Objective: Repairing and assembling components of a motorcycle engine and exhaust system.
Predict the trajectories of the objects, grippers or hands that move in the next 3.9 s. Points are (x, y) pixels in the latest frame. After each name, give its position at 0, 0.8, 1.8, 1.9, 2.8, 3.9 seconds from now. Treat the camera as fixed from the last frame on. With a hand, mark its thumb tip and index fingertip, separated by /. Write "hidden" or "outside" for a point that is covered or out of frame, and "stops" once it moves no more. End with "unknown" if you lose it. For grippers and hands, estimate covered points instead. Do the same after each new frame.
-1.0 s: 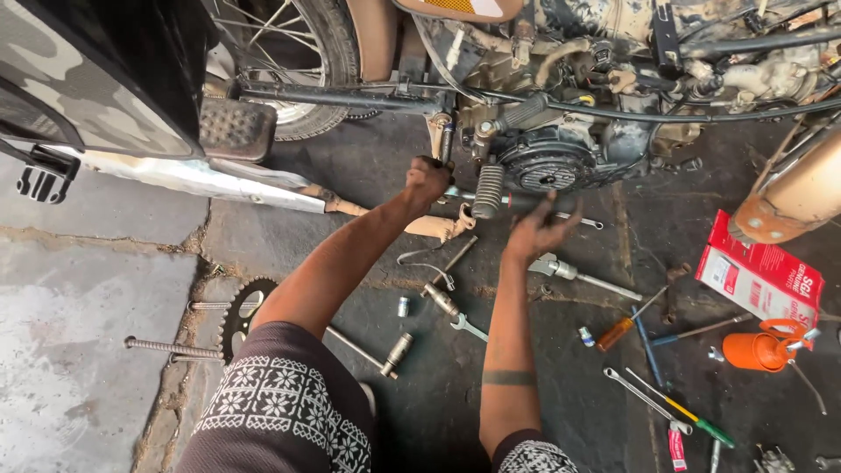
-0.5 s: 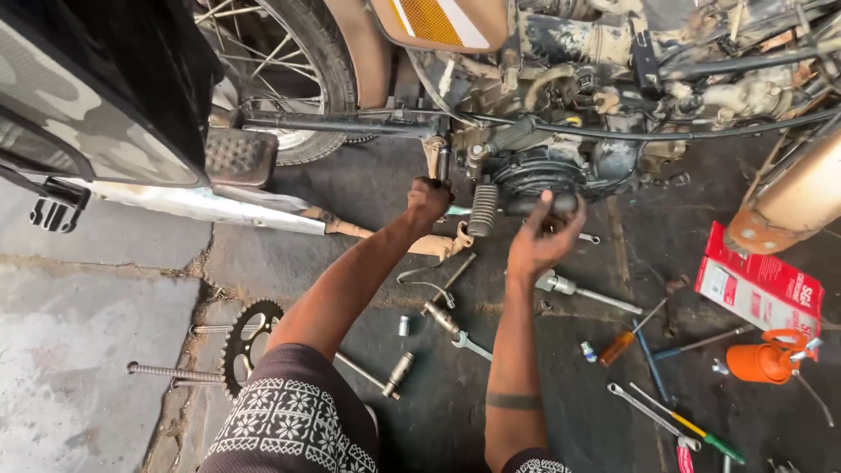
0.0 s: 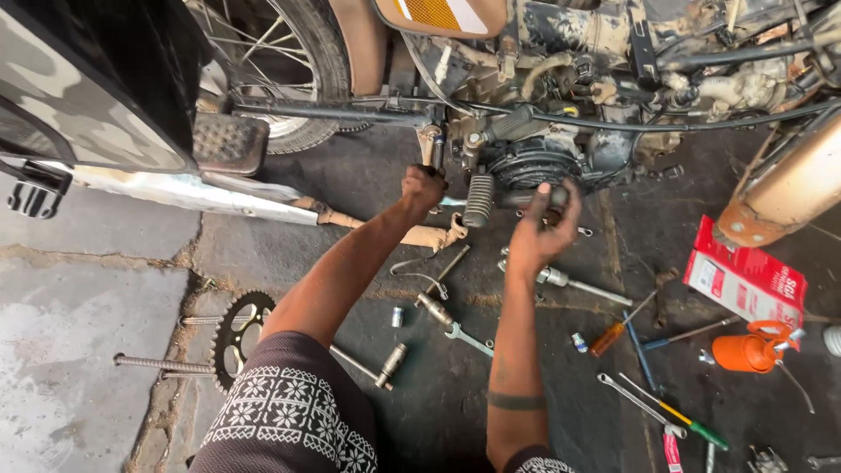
ratchet wrench with black grip and socket extension: (501, 201) (464, 229) (485, 246) (488, 240) (509, 206) (509, 205)
left hand: (426, 197)/(438, 182) (427, 205)/(438, 178) (441, 204)/(423, 205) (446, 193)/(430, 197) (436, 200)/(447, 173) (443, 192)/(448, 164)
right hand: (550, 192)/(566, 188) (493, 242)/(488, 241) (530, 242)/(534, 244) (532, 237)/(536, 240) (547, 196)/(583, 188) (546, 199)/(574, 193)

